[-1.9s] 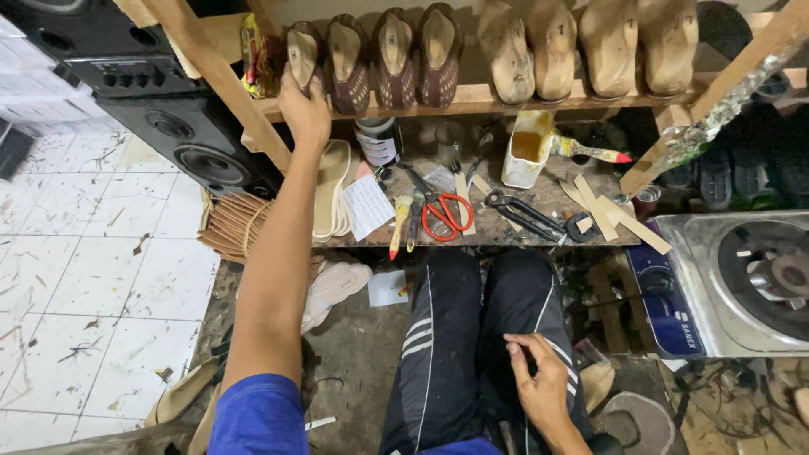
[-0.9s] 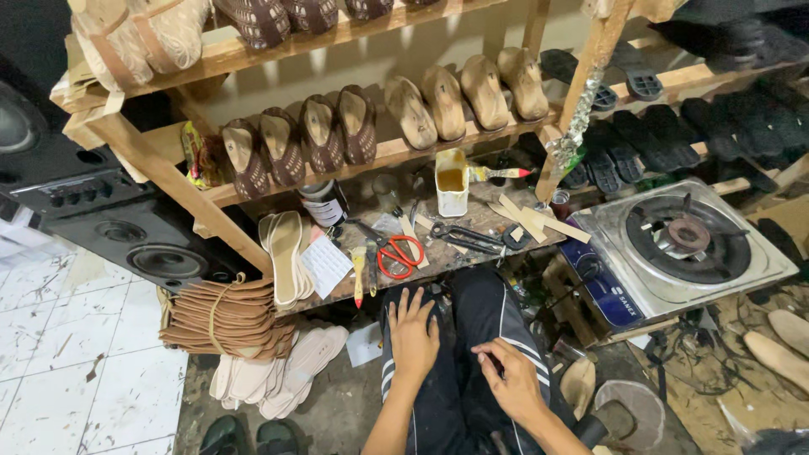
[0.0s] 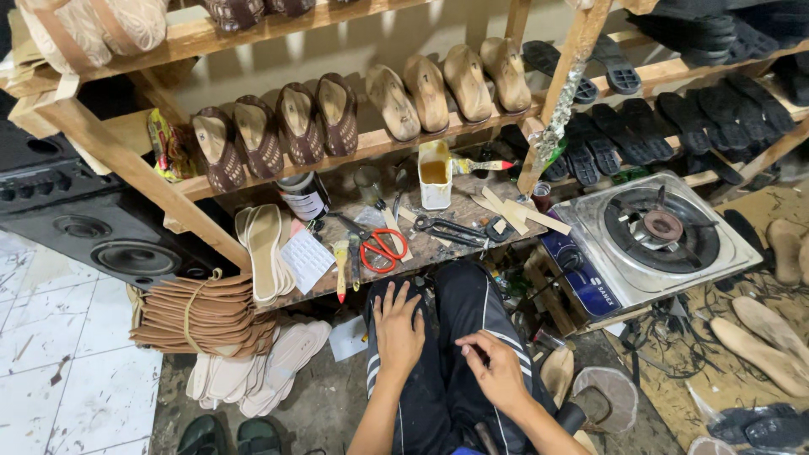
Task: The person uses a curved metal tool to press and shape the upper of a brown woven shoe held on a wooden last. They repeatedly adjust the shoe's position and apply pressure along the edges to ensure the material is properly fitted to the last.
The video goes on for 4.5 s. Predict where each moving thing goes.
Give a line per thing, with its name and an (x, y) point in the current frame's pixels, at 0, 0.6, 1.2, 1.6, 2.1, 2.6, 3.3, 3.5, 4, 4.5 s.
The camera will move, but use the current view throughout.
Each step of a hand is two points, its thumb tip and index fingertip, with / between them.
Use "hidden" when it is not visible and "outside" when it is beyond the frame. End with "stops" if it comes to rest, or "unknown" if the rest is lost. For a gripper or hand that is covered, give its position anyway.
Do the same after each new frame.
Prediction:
wooden shoe last: (392, 102) (392, 102) (395, 105) (391, 124) (454, 316) (414, 337) (424, 335) stops
light brown vein-patterned shoe upper: (604, 398) (604, 398) (604, 398) (604, 398) (604, 398) (604, 398) (604, 398) (604, 398) (611, 393) (624, 364)
left hand: (419, 314)/(418, 296) (404, 291)/(399, 272) (406, 65)/(407, 78) (395, 141)/(365, 99) (442, 353)/(445, 289) (479, 340)/(473, 294) (485, 339)/(481, 296) (484, 334)/(480, 302) (478, 384)/(485, 360) (522, 375)/(521, 352)
right hand: (465, 348)/(460, 343) (439, 282)/(430, 276) (449, 333)/(443, 327) (453, 330)/(446, 326) (480, 304)/(476, 301) (473, 336)/(479, 316) (482, 323)/(485, 316) (483, 322)/(490, 315) (575, 397)/(573, 395) (563, 406)/(567, 408)

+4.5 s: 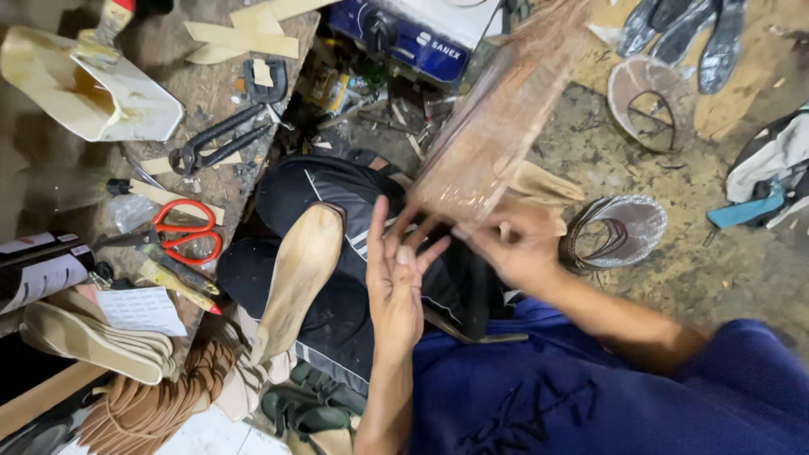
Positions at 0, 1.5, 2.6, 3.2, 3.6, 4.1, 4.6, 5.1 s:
stack of brown woven shoe uppers: (616, 233) (616, 233) (616, 233) (616, 233) (632, 236) (615, 122) (293, 158) (122, 298)
light brown vein-patterned shoe upper: (499, 120) (511, 113) (568, 115) (568, 115) (568, 115) hidden hidden hidden
light brown vein-patterned shoe upper: (651, 104) hidden (649, 116) (544, 81) (503, 85) stops
left hand: (404, 251)/(389, 219) (339, 331)/(317, 310) (424, 348)/(396, 317) (424, 348)/(376, 308) (413, 353)/(390, 314) (471, 282)/(459, 236) (339, 275)/(296, 246) (227, 371)/(199, 356)
right hand: (467, 222)/(472, 221) (590, 94)/(593, 92) (601, 168)/(613, 171) (538, 159)/(545, 136) (561, 238)/(596, 231) (606, 180)/(610, 171) (402, 211)/(382, 198) (301, 215)/(283, 185)

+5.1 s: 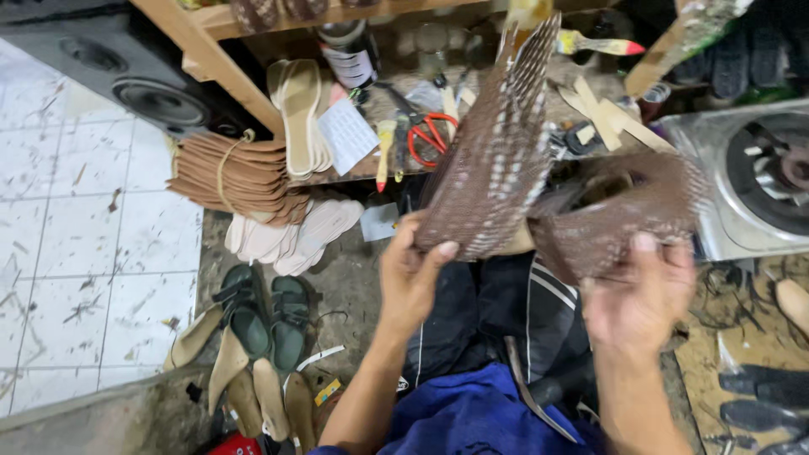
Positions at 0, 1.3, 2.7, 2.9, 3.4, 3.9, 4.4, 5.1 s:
wooden shoe last: (516, 238) (516, 238) (516, 238) (516, 238) (516, 238) (473, 265) (504, 262) (524, 250)
brown woven shoe upper: (616, 212) (529, 242) (526, 218) (519, 220) (503, 247) (498, 252) (512, 246) (524, 235)
stack of brown woven shoe uppers: (496, 158) (368, 144) stops
left hand: (452, 244)/(441, 219) (412, 280)/(416, 248) (431, 261)/(429, 225) (377, 264)/(391, 233) (401, 286)/(397, 268) (405, 293)/(398, 273) (428, 289)/(428, 264) (454, 283)/(452, 255)
right hand: (639, 238)/(653, 218) (583, 247)/(581, 229) (607, 209)/(607, 206) (604, 214)/(610, 217) (568, 236)/(576, 239) (570, 240)/(577, 244) (598, 233)/(595, 238) (617, 231)/(620, 233)

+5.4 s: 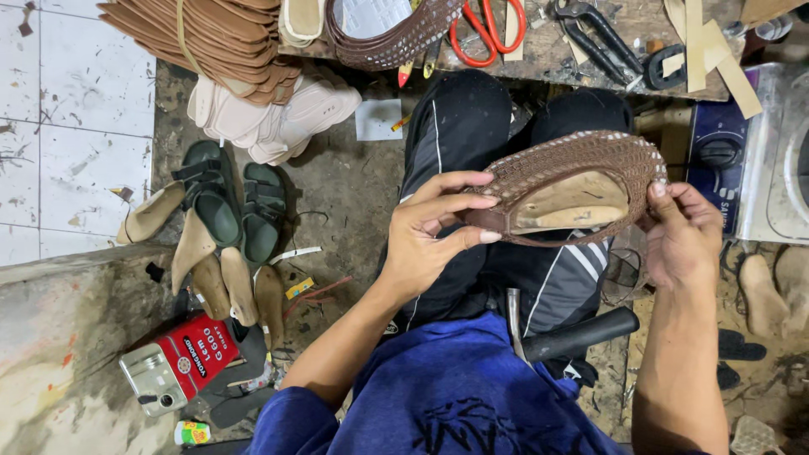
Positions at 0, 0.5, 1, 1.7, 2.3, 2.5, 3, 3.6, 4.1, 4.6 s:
wooden shoe last: (569, 202) (574, 202) (577, 205) (566, 204) (585, 203) (599, 200) (593, 206) (619, 208) (503, 54) outside
brown woven shoe upper: (569, 181) (574, 184) (574, 187) (566, 184) (550, 194) (554, 197) (550, 192) (517, 184) (463, 59) (472, 43)
black metal lasting pincers: (594, 42) (594, 42) (594, 42) (594, 42) (594, 42) (594, 42) (594, 42) (594, 42) (586, 18) (613, 0)
left hand: (490, 235)/(491, 200) (502, 240)/(502, 202) (502, 244)/(499, 209) (484, 241)/(483, 204) (428, 216)/(432, 196) (428, 213)/(429, 195) (451, 215)/(448, 172) (602, 217)/(649, 182) (452, 18)/outside (464, 11)/outside
right hand: (659, 189)/(657, 191) (662, 184)/(661, 192) (660, 184)/(661, 193) (660, 185)/(658, 197) (632, 203)/(639, 208) (639, 208)/(644, 215) (641, 207)/(639, 214) (660, 199)/(640, 195) (597, 34)/(608, 18) (624, 14)/(633, 11)

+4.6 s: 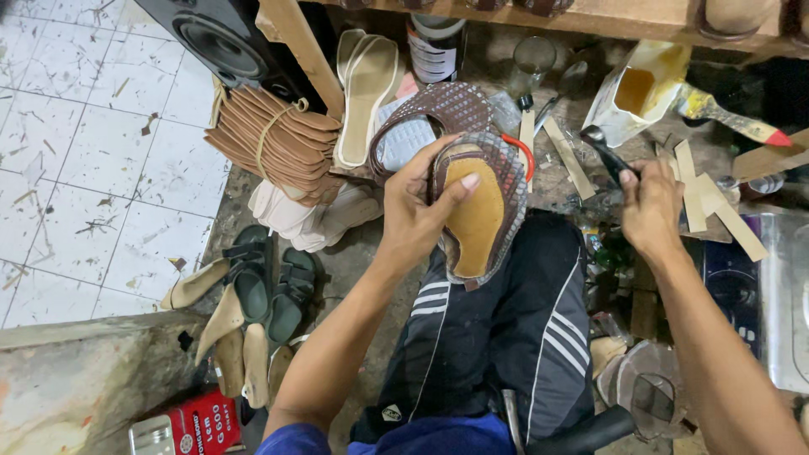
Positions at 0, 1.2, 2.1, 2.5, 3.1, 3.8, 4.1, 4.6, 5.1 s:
wooden shoe last: (474, 212) (537, 318) (494, 247) (501, 262) (510, 339) (511, 348) (508, 345) (538, 341) (528, 319)
brown woven shoe upper: (480, 202) (545, 312) (500, 235) (506, 252) (512, 333) (512, 341) (511, 337) (543, 342) (512, 292)
black metal lasting pincers: (613, 158) (601, 383) (515, 284) (505, 291) (578, 329) (555, 314) (538, 335) outside outside
left hand: (474, 181)/(462, 139) (539, 320)/(563, 295) (493, 255)/(505, 207) (490, 246)/(513, 216) (525, 278)/(531, 235) (526, 318)/(534, 275) (520, 306)/(526, 262) (525, 296)/(537, 261) (509, 298)/(505, 261)
right hand: (624, 170)/(632, 167) (577, 417)/(565, 379) (496, 297)/(519, 291) (494, 307)/(517, 296) (577, 346)/(575, 344) (553, 343)/(565, 331) (535, 356)/(550, 364) (591, 380)/(573, 347) (591, 436)/(590, 377)

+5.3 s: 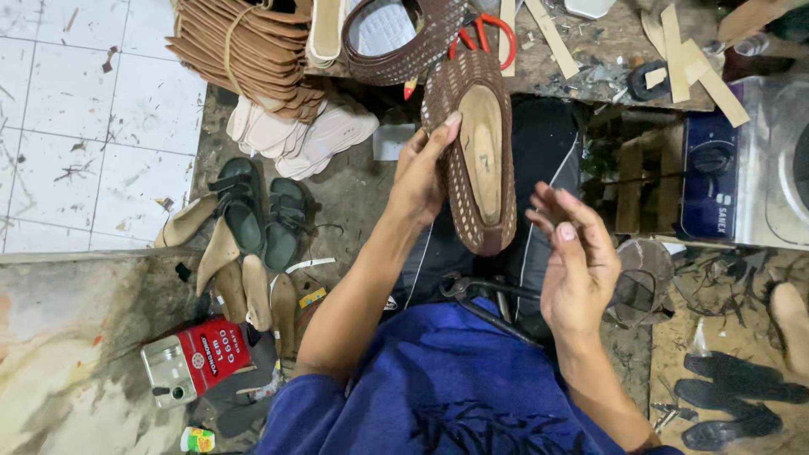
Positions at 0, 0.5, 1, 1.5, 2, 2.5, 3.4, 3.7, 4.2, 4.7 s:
wooden shoe last: (478, 149) (468, 143) (478, 278) (479, 300) (477, 303) (477, 311) (473, 315) (469, 308) (497, 307) (493, 143)
brown woven shoe upper: (470, 149) (464, 156) (473, 246) (479, 264) (479, 268) (479, 275) (472, 280) (468, 276) (480, 271) (488, 138)
left hand: (451, 124)/(456, 117) (437, 119)/(460, 120) (460, 267)/(456, 214) (445, 247)/(445, 242) (445, 243)/(439, 246) (440, 240)/(431, 247) (444, 246)/(435, 252) (440, 239)/(468, 238) (454, 250)/(484, 239) (543, 166)/(544, 141)
right hand: (564, 225)/(562, 193) (541, 233)/(531, 222) (538, 236)/(523, 217) (532, 259)/(542, 261) (529, 252)/(537, 255) (531, 257)/(535, 258) (524, 257)/(525, 258) (509, 252)/(510, 247) (527, 236)/(495, 216) (475, 292)/(486, 283)

